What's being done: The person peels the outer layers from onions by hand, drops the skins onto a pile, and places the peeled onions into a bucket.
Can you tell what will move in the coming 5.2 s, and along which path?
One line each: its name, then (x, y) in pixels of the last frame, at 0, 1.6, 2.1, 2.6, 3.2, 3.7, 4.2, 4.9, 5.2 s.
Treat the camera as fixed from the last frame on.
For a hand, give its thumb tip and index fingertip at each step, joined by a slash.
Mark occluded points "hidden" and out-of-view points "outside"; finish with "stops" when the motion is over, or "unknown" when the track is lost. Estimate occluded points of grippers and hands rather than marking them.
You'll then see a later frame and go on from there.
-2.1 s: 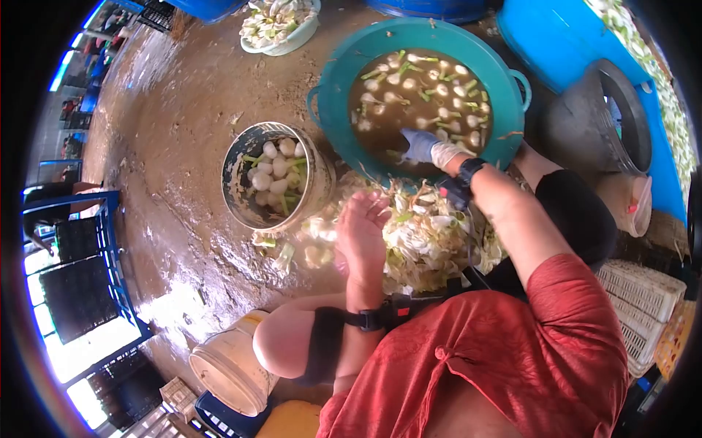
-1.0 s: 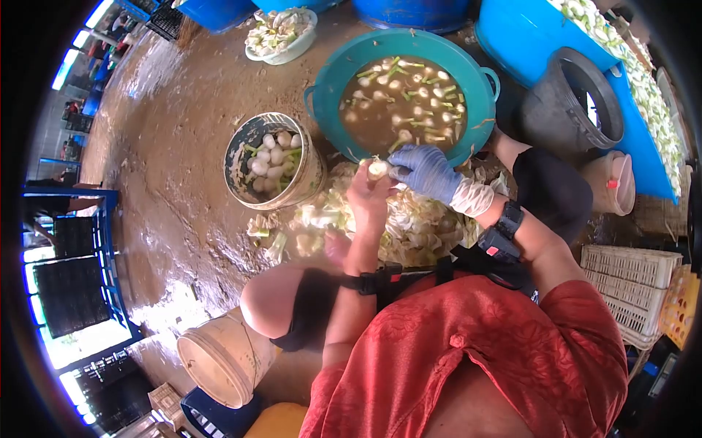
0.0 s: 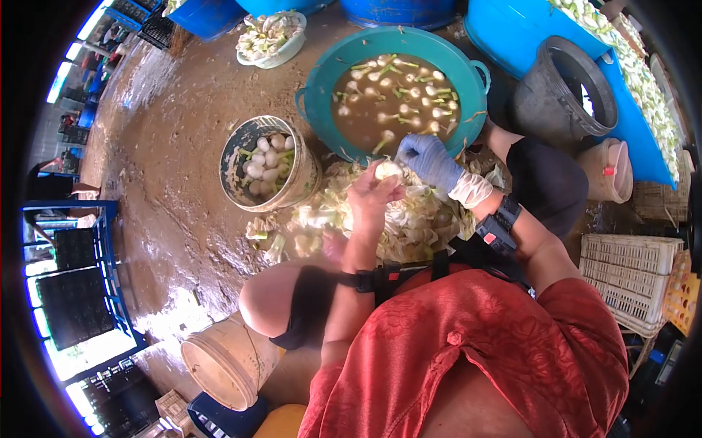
white onion with green stem: (388, 172) (391, 180) (389, 175) (408, 189) hidden hidden hidden hidden hidden
white onion with green stem: hidden hidden hidden hidden hidden (342, 138) (348, 155) (369, 169) (371, 172)
left hand: (391, 176)/(383, 162) (400, 182)/(401, 176) (399, 182)/(398, 163) (417, 202)/(419, 180) (333, 161)/(338, 154) (339, 160)/(338, 158) (352, 158)/(339, 145) (379, 176)/(358, 161) (364, 174)/(362, 159)
right hand: (403, 154)/(403, 154) (408, 201)/(398, 178) (431, 172)/(430, 175) (441, 181)/(428, 172) (409, 140)/(421, 142) (355, 149)/(353, 147) (369, 156)/(362, 141) (381, 160)/(385, 157) (429, 174)/(432, 172)

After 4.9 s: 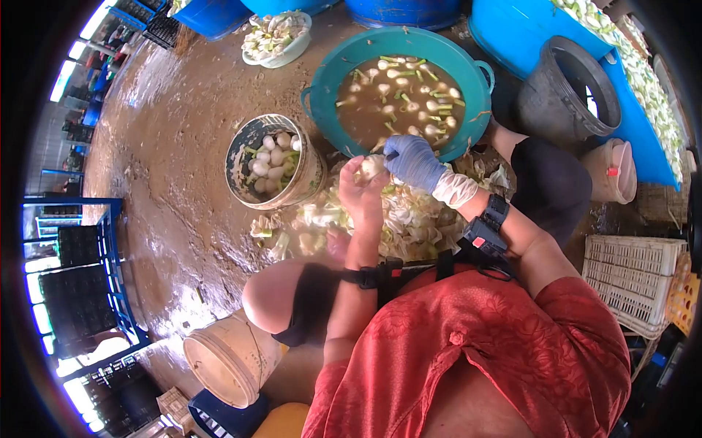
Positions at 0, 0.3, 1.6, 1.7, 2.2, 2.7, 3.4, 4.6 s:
white onion with green stem: (373, 166) (375, 170) (393, 177) (391, 178) (391, 177) (407, 193) hidden hidden
left hand: (383, 173)/(362, 158) (368, 171)/(367, 157) (396, 171)/(389, 166) (390, 175)/(390, 164) (397, 173)/(394, 161) (402, 187)/(405, 175) (341, 158)/(347, 154) (388, 170)/(374, 160)
right hand: (386, 158)/(390, 155) (433, 173)/(436, 171) (402, 181)/(402, 179) (404, 185)/(401, 179) (409, 190)/(401, 178) (445, 140)/(424, 142) (361, 128)/(355, 114) (391, 156)/(391, 153)

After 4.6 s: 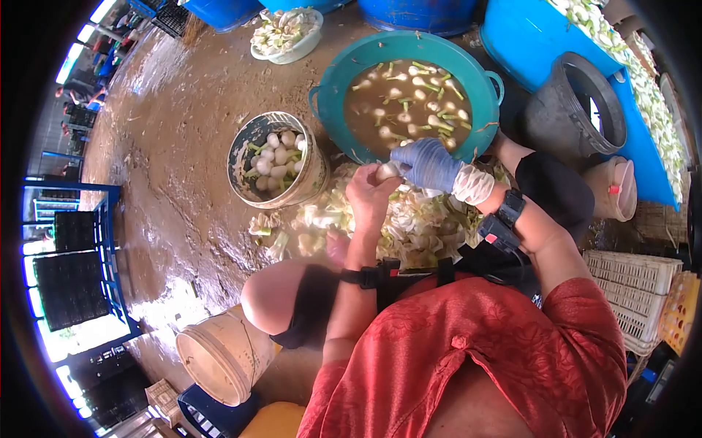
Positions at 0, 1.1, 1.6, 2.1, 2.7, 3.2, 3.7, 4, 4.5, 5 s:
white onion with short stem: (387, 172) (393, 169) (401, 167) (400, 174) (395, 170) (395, 173) (403, 172) (405, 176) (401, 176) (413, 183)
left hand: (396, 177)/(382, 167) (399, 178)/(390, 157) (405, 177)/(395, 151) (406, 178)/(404, 158) (400, 178)/(386, 163) (388, 173)/(390, 165) (402, 177)/(397, 163) (409, 180)/(400, 165) (395, 174)/(396, 165) (422, 188)/(410, 172)
right hand: (399, 164)/(400, 161) (408, 170)/(405, 158) (414, 172)/(412, 160) (418, 174)/(419, 172) (412, 164)/(406, 161) (421, 174)/(420, 155) (415, 174)/(415, 169) (420, 172)/(424, 170) (431, 160)/(434, 165) (411, 171)/(417, 176)

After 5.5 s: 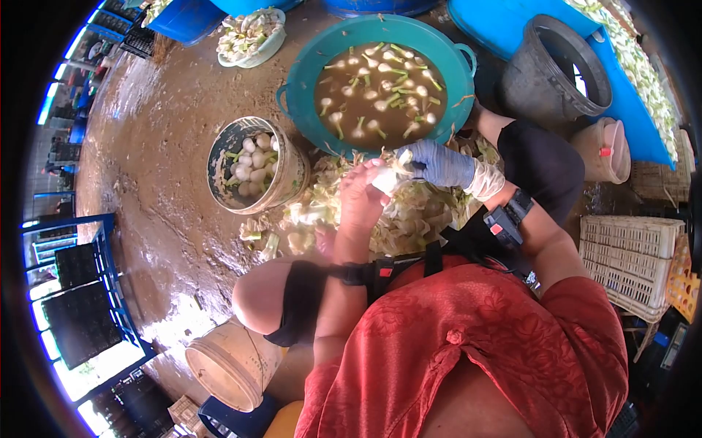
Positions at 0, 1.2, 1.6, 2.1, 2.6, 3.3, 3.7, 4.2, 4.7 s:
white onion with green stem: hidden hidden hidden hidden (346, 134) (353, 157) (364, 160) (361, 163) (375, 165)
left hand: (371, 172)/(379, 162) (398, 177)/(386, 152) (400, 181)/(385, 161) (294, 160)/(307, 158) (328, 155)/(329, 153) (353, 162)/(343, 148) (363, 166)/(354, 149) (350, 167)/(352, 150) (380, 168)/(374, 155)
right hand: (402, 168)/(397, 164) (418, 170)/(412, 156) (411, 148)/(411, 146) (397, 141)/(403, 133) (353, 143)/(339, 132) (370, 149)/(365, 144) (375, 148)/(378, 146) (411, 138)/(414, 135) (390, 167)/(387, 159)

